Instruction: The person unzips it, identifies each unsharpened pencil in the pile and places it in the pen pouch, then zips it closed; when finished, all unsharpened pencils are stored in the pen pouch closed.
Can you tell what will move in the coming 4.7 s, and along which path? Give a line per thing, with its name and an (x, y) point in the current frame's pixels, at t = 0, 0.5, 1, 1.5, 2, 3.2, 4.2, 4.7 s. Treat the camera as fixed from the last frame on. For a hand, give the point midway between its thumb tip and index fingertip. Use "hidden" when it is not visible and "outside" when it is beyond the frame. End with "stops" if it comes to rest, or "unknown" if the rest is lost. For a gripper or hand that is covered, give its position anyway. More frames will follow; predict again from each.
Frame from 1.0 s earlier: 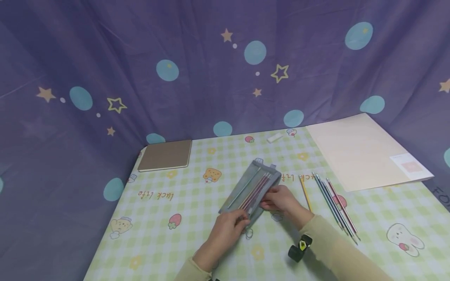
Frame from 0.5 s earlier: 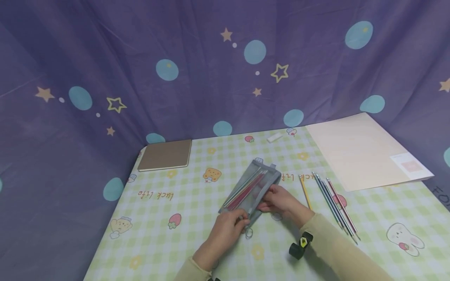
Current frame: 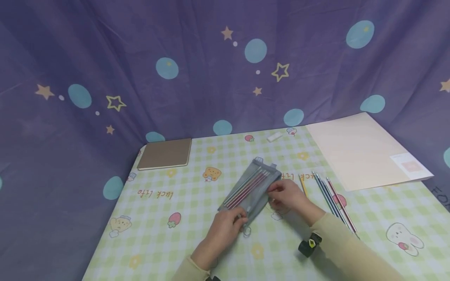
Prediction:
gray mesh pen pouch: (250, 190) (253, 192) (256, 191) (256, 193) (258, 193) (258, 182) (256, 186) (255, 189)
left hand: (242, 220) (235, 216) (228, 214) (225, 210) (229, 213) (225, 201) (226, 202) (222, 202)
right hand: (263, 193) (278, 177) (276, 178) (279, 175) (281, 174) (222, 212) (242, 187) (284, 165)

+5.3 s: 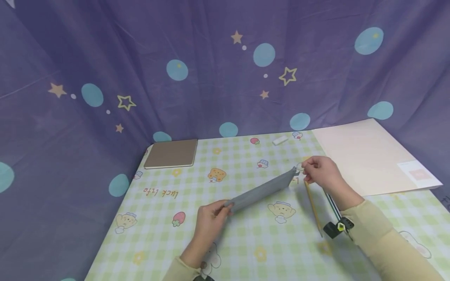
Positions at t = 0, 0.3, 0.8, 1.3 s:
left hand: (228, 204) (228, 202) (225, 200) (221, 196)
right hand: (299, 166) (299, 165) (298, 174) (298, 185)

